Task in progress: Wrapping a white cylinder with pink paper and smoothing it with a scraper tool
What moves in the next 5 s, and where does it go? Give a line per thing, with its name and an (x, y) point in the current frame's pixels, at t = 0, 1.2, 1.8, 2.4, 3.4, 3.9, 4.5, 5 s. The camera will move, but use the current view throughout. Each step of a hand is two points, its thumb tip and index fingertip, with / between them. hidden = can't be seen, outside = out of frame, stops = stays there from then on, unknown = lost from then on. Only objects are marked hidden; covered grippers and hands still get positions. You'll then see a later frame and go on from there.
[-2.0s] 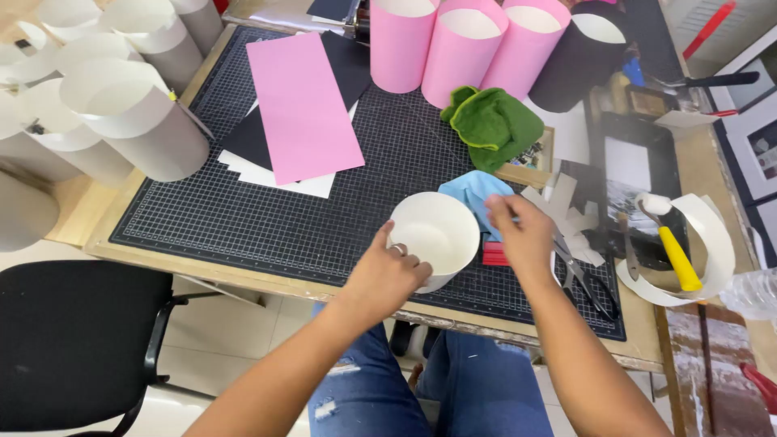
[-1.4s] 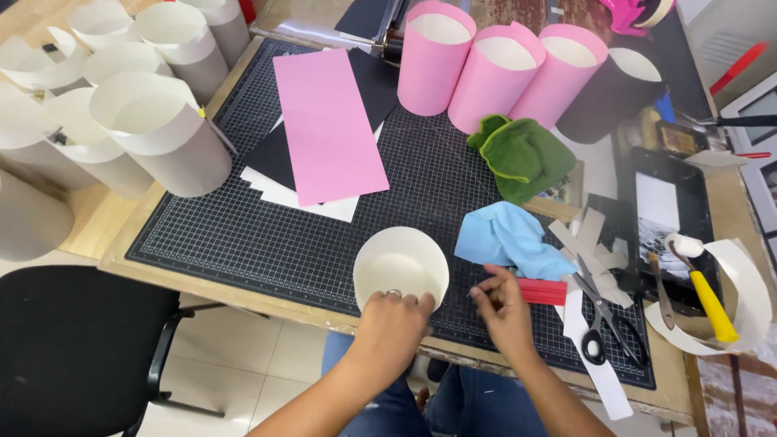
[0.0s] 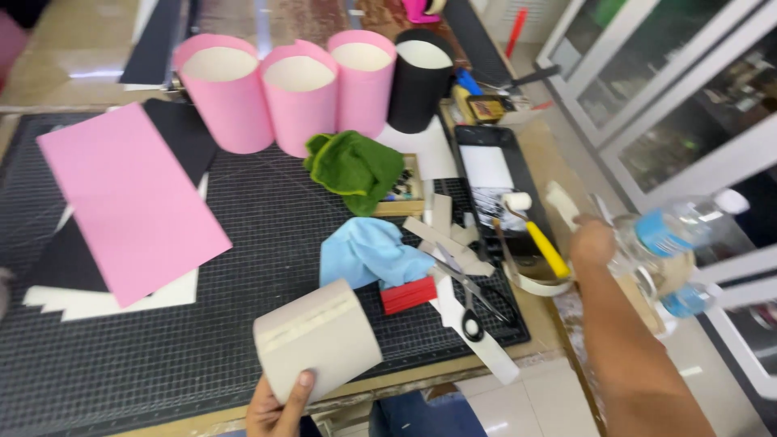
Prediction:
white cardboard cylinder: (318, 341) (360, 328) stops
pink paper sheet: (131, 200) (129, 197) (94, 351) (169, 343) (175, 298) (262, 432) (219, 390) (235, 386)
curled white paper strip: (563, 249) (519, 324) stops
left hand: (308, 376)/(295, 350) (168, 225)/(172, 227) outside outside/(2, 426) outside outside outside outside
right hand: (581, 234)/(571, 219) (379, 306)/(374, 284) (204, 362)/(202, 315) (242, 391)/(258, 301) (261, 374)/(255, 349) (302, 305)/(320, 285) (299, 312)/(317, 264) (297, 312)/(320, 262)

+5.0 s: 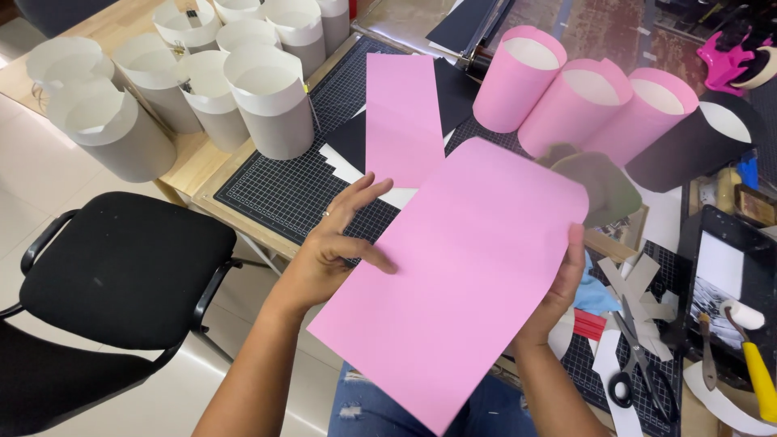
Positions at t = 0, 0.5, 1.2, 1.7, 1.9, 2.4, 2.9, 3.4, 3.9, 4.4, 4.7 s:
pink paper sheet: (459, 277) (382, 177) (381, 170) (537, 263) (538, 270) (518, 252) (522, 252) (487, 169) (452, 92) (368, 155) (393, 188)
left hand: (382, 257)/(394, 268) (352, 225)/(359, 228) (369, 227)/(376, 223) (449, 324)/(469, 294) (457, 317)/(484, 318) (466, 319)/(464, 287) (477, 316)/(478, 296) (449, 228)/(444, 216) (403, 124)/(393, 113) (372, 208)/(365, 215) (378, 231)/(386, 232)
right hand: (529, 258)/(578, 232) (509, 249)/(534, 225) (497, 255)/(494, 246) (519, 276)/(519, 259) (531, 286)/(537, 269) (539, 302)/(550, 284) (532, 279)/(535, 259) (526, 256)/(528, 226) (506, 255)/(520, 220) (498, 256)/(506, 223) (496, 257)/(497, 229)

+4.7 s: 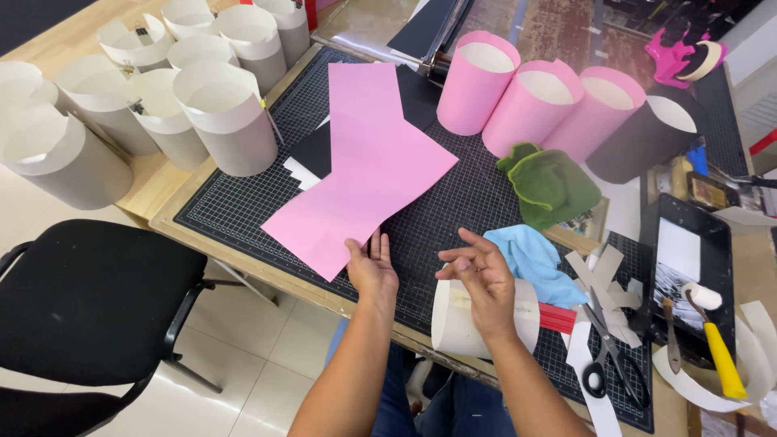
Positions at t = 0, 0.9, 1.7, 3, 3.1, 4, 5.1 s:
white cardboard cylinder: (484, 318) (491, 314) (517, 318) (509, 321) (505, 322) (491, 319) (503, 317)
yellow-handled glue roller: (713, 335) (713, 335) (713, 335) (701, 327) (705, 325) (701, 271) (719, 284)
left hand: (348, 240)/(358, 240) (470, 346)/(458, 310) (526, 378)/(505, 371) (475, 340)/(470, 304) (475, 342)/(470, 310) (468, 347)/(453, 314) (480, 347)/(470, 312)
right hand: (461, 259)/(461, 231) (491, 262)/(478, 240) (505, 392)/(559, 291) (698, 352)/(721, 347) (710, 352)/(725, 351) (704, 279)/(706, 275) (728, 297)/(728, 298)

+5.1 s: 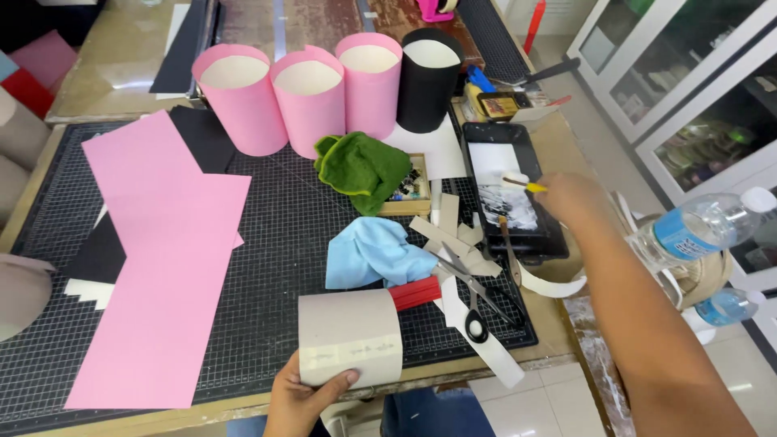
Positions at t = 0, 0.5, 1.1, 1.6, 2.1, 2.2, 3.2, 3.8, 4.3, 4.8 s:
white cardboard cylinder: (350, 337) (336, 342) (327, 342) (318, 344) (328, 333) (327, 331) (338, 327) stops
yellow-handled glue roller: (532, 186) (542, 216) (414, 330) (354, 362) (377, 360) (399, 365) (383, 349) (392, 354) (389, 346) (390, 341)
left hand: (350, 373)/(334, 338) (337, 382)/(323, 352) (332, 386)/(322, 349) (325, 385)/(325, 343) (338, 371)/(340, 322) (339, 367)/(339, 313) (354, 363)/(348, 329) (353, 363)/(343, 326) (337, 355)/(334, 289) (338, 352)/(345, 308)
right hand: (540, 195)/(543, 194) (550, 214)/(555, 215) (469, 343)/(445, 309) (409, 358)/(387, 337) (426, 365)/(406, 341) (445, 372)/(424, 343) (428, 361)/(411, 327) (437, 370)/(420, 336) (431, 359)/(416, 326) (432, 356)/(418, 321)

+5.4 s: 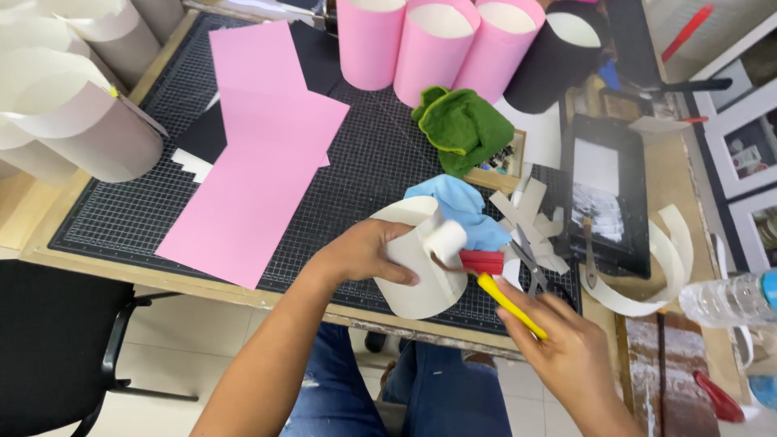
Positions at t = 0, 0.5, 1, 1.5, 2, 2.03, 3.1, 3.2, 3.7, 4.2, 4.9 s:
white cardboard cylinder: (418, 257) (415, 256) (416, 254) (408, 253) (409, 251) (409, 251) (396, 252) (404, 262) (401, 265) (400, 272) (385, 267)
yellow-handled glue roller: (486, 282) (489, 299) (487, 294) (493, 300) (509, 329) (513, 325) (477, 314) (467, 290) (468, 291) (472, 284) (647, 253)
left hand: (410, 284)/(423, 255) (407, 273)/(416, 248) (406, 273)/(416, 247) (396, 276)/(404, 253) (392, 273)/(401, 249) (391, 273)/(400, 250) (349, 206)/(334, 245) (367, 210)/(348, 247) (367, 211)/(345, 244) (370, 212)/(343, 244) (336, 213)/(336, 245)
right hand: (504, 316)/(501, 280) (512, 332)/(508, 297) (508, 328)/(504, 295) (516, 339)/(512, 301) (533, 360)/(523, 320) (534, 359)/(526, 317) (494, 347)/(489, 304) (484, 327)/(484, 286) (482, 333)/(483, 292) (482, 323)/(486, 285) (650, 272)/(654, 255)

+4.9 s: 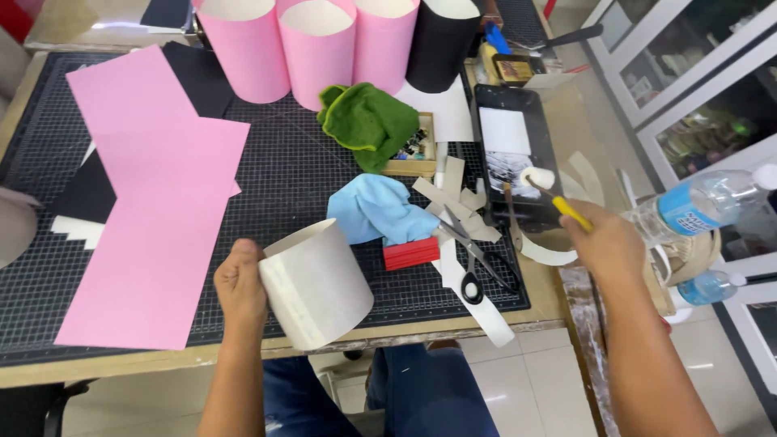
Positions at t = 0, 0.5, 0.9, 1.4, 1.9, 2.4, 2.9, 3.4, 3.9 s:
white cardboard cylinder: (314, 284) (313, 293) (310, 296) (307, 297) (293, 303) (294, 301) (288, 297) stops
yellow-handled glue roller: (559, 203) (530, 173) (525, 149) (545, 160) (549, 189) (550, 176) (356, 283) (344, 278) (355, 274)
left hand: (246, 243)/(256, 276) (250, 249)/(260, 289) (239, 254)/(255, 294) (237, 254)/(247, 295) (215, 256)/(224, 298) (217, 255)/(245, 272) (216, 254)/(228, 289) (224, 256)/(216, 294) (226, 258)/(214, 296)
right hand: (564, 220)/(565, 203) (535, 180)/(536, 171) (531, 159)/(532, 151) (555, 172)/(554, 171) (561, 188)/(567, 196) (555, 187)/(561, 179) (389, 321)/(376, 277) (373, 319)/(361, 280) (381, 318)/(372, 277)

